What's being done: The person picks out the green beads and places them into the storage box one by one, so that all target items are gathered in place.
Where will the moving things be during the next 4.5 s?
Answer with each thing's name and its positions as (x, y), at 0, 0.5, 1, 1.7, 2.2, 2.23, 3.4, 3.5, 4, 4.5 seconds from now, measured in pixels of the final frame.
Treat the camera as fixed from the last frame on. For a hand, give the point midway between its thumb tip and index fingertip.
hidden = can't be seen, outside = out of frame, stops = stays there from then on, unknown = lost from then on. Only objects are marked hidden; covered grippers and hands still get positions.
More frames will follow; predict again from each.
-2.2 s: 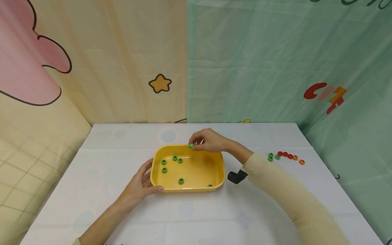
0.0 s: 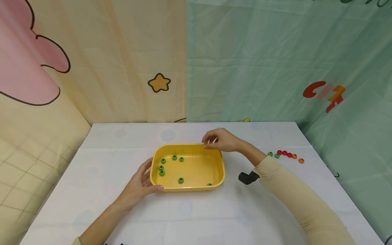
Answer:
green bead: (277, 156) (277, 156) (277, 156) (277, 156) (277, 156) (277, 156) (277, 155) (276, 154) (267, 148) (255, 143)
right hand: (202, 146) (217, 144) (239, 143) (266, 147) (279, 155) (279, 155) (275, 157) (275, 156) (266, 151) (254, 146)

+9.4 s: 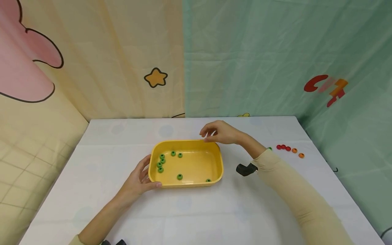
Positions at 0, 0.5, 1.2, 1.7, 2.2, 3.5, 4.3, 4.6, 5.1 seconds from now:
green bead: (269, 148) (269, 148) (269, 148) (269, 148) (270, 150) (269, 144) (249, 139) (239, 139) (228, 138)
right hand: (201, 139) (221, 137) (254, 138) (267, 144) (269, 150) (266, 146) (246, 141) (236, 140) (224, 140)

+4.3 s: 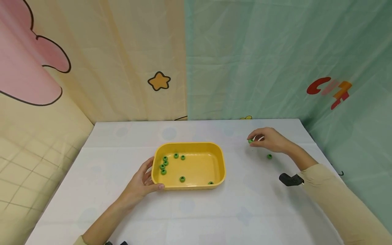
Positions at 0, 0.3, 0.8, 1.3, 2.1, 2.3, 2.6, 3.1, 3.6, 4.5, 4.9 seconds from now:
green bead: (251, 141) (240, 140) (229, 139) (214, 138) (185, 146) (179, 147) (180, 184) stops
right hand: (249, 143) (238, 142) (226, 142) (211, 142) (182, 149) (176, 150) (170, 150) (181, 149) (198, 147) (222, 144) (231, 144)

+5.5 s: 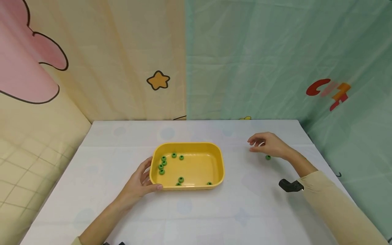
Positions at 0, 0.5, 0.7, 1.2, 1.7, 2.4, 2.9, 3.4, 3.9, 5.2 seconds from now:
green bead: (268, 157) (268, 157) (268, 157) (268, 157) (269, 156) (261, 151) (249, 147) (237, 145) (221, 144) (178, 159)
right hand: (248, 147) (264, 152) (268, 155) (268, 158) (268, 158) (260, 154) (249, 150) (236, 147) (220, 147) (177, 149)

